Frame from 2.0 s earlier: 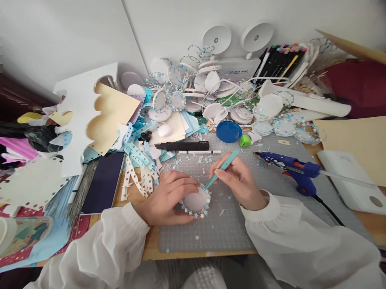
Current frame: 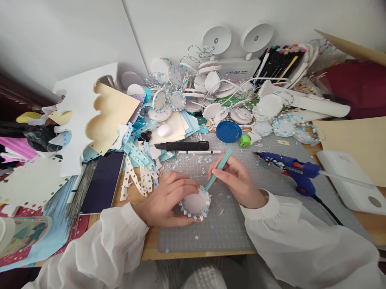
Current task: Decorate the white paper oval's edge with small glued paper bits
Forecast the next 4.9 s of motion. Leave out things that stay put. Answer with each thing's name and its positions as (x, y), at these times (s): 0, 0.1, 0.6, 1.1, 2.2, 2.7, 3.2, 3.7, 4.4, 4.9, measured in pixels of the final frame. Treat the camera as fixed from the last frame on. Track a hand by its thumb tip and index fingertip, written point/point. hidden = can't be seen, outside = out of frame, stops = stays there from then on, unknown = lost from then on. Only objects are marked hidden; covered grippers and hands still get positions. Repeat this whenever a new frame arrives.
white paper oval with decorated wire loops: (195, 203) (195, 203) (194, 204) (194, 204) (199, 205) (200, 197) (198, 200) (198, 206) stops
teal tweezers: (218, 169) (220, 166) (229, 157) (226, 158) (225, 156) (233, 153) (230, 159) (226, 162) (227, 158) (214, 168)
small blue paper bit: hidden hidden hidden hidden hidden hidden hidden (209, 158) (204, 162) (189, 179)
left hand: (199, 219)/(202, 194) (200, 221)/(202, 193) (201, 232)/(202, 182) (199, 232)/(195, 191) (198, 231)/(201, 194) (200, 219)/(199, 184) (200, 214)/(197, 187) (201, 235)/(201, 187) (186, 184)/(193, 180) (187, 183)/(190, 179)
right hand: (215, 168)/(216, 171) (218, 165)/(219, 168) (227, 154)/(229, 157) (223, 155)/(226, 159) (221, 155)/(223, 156) (221, 153)/(227, 153) (218, 157)/(220, 161) (214, 162)/(214, 160) (217, 157)/(223, 161) (209, 168)/(216, 169)

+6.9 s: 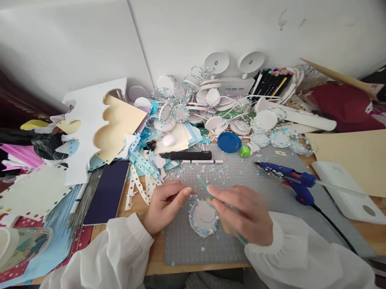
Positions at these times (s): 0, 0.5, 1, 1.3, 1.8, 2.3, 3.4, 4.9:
teal tweezers: (223, 211) (193, 218) (183, 215) (182, 215) (180, 215) (183, 218) stops
blue hot glue gun: (292, 177) (292, 177) (292, 177) (290, 177) (254, 163) (235, 175) (233, 177) (287, 179)
small blue paper bit: (198, 177) (186, 182) (186, 180) (186, 181) (188, 183) (192, 188) (195, 188) (190, 183)
left hand: (190, 189)/(195, 199) (192, 192)/(194, 208) (190, 188)/(188, 207) (190, 188)/(187, 207) (191, 191)/(185, 209) (196, 195)/(189, 214) (197, 197)/(189, 216) (193, 190)/(190, 211)
right hand: (213, 202)/(212, 208) (212, 223)/(200, 219) (293, 190)/(311, 182) (281, 185)/(291, 193) (240, 172)/(251, 183) (229, 181)/(240, 191) (229, 182)/(235, 192) (274, 183)/(286, 187)

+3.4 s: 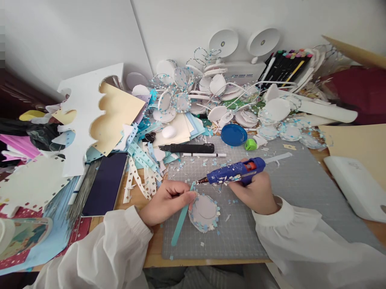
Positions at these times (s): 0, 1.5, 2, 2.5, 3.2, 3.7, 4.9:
teal tweezers: (183, 215) (183, 215) (187, 217) (190, 217) (229, 168) (229, 171) (231, 176)
blue hot glue gun: (237, 172) (296, 174) stops
small blue paper bit: (195, 183) (189, 178) (188, 178) (187, 177) (212, 182) (211, 187) (212, 197)
left hand: (197, 192)/(187, 211) (192, 184)/(189, 206) (192, 183)/(193, 205) (191, 182)/(170, 199) (194, 186)/(201, 190) (200, 195)/(196, 204) (195, 187)/(189, 202)
right hand: (231, 177)/(238, 188) (281, 179)/(293, 183) (265, 230)/(257, 214) (192, 207)/(183, 208) (225, 166)/(227, 170) (226, 169)/(226, 171) (228, 178)/(227, 178)

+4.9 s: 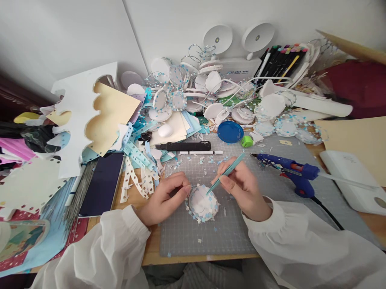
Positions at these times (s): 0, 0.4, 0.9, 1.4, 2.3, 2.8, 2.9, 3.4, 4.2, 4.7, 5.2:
white paper oval with decorated wire loops: (202, 203) (202, 202) (201, 201) (201, 201) (201, 205) (202, 211) (203, 203) (203, 195) (200, 187) (201, 186) (197, 183)
teal tweezers: (226, 173) (227, 172) (228, 170) (227, 168) (226, 165) (226, 166) (229, 167) (226, 168) (228, 171) (237, 167) (229, 189)
left hand: (190, 185)/(185, 200) (190, 185)/(185, 200) (190, 185)/(185, 200) (191, 185)/(185, 200) (193, 188)/(184, 202) (196, 195)/(191, 203) (192, 191)/(190, 200) (184, 176)/(185, 188) (191, 187)/(190, 173) (194, 184)/(189, 183) (193, 189)/(192, 178)
right hand: (223, 175)/(222, 175) (223, 173)/(223, 173) (223, 173)/(222, 173) (224, 168)/(223, 170) (223, 165)/(223, 166) (229, 157)/(228, 161) (229, 157)/(228, 162) (216, 174)/(218, 176) (210, 178)/(213, 171) (222, 168)/(224, 171) (207, 182)/(208, 184)

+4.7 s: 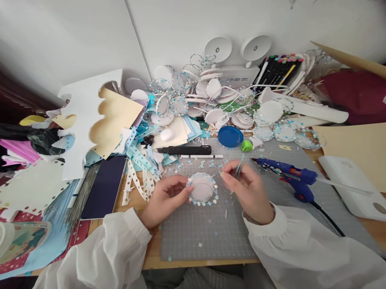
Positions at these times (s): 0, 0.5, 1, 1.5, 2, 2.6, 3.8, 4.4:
white paper oval with decorated wire loops: (202, 189) (198, 186) (198, 189) (193, 190) (186, 183) (192, 195) stops
teal tweezers: (238, 171) (230, 192) (236, 182) (236, 178) (250, 170) (234, 213) (236, 208) (232, 201)
left hand: (195, 187)/(191, 186) (194, 192)/(193, 182) (201, 220)/(199, 173) (200, 215)/(196, 171) (195, 201)/(187, 168) (196, 206)/(200, 181) (202, 217)/(197, 180) (202, 221)/(196, 177)
right hand: (223, 172)/(224, 175) (209, 185)/(209, 188) (214, 181)/(212, 189) (217, 176)/(216, 180) (230, 167)/(227, 168) (215, 196)/(202, 196) (212, 206)/(208, 198) (205, 203)/(204, 184)

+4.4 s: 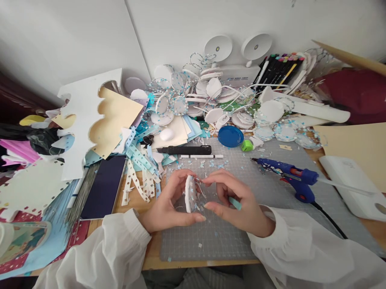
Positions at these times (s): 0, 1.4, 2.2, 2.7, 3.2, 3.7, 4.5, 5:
white paper oval with decorated wire loops: (192, 196) (193, 203) (195, 205) (194, 207) (193, 210) (194, 200) (201, 190) (196, 195)
teal tweezers: (232, 201) (234, 222) (235, 236) (232, 238) (229, 237) (241, 216) (242, 186) (234, 195)
left hand: (202, 222)/(195, 178) (190, 212)/(206, 189) (191, 196)/(206, 204) (189, 186)/(208, 225) (189, 185)/(212, 219) (190, 208)/(205, 191) (191, 205)/(202, 174) (201, 206)/(202, 180)
right hand: (205, 204)/(204, 185) (210, 224)/(201, 206) (206, 220)/(200, 218) (203, 213)/(205, 229) (199, 212)/(208, 227) (218, 211)/(212, 190) (216, 183)/(215, 189) (205, 192)/(206, 198)

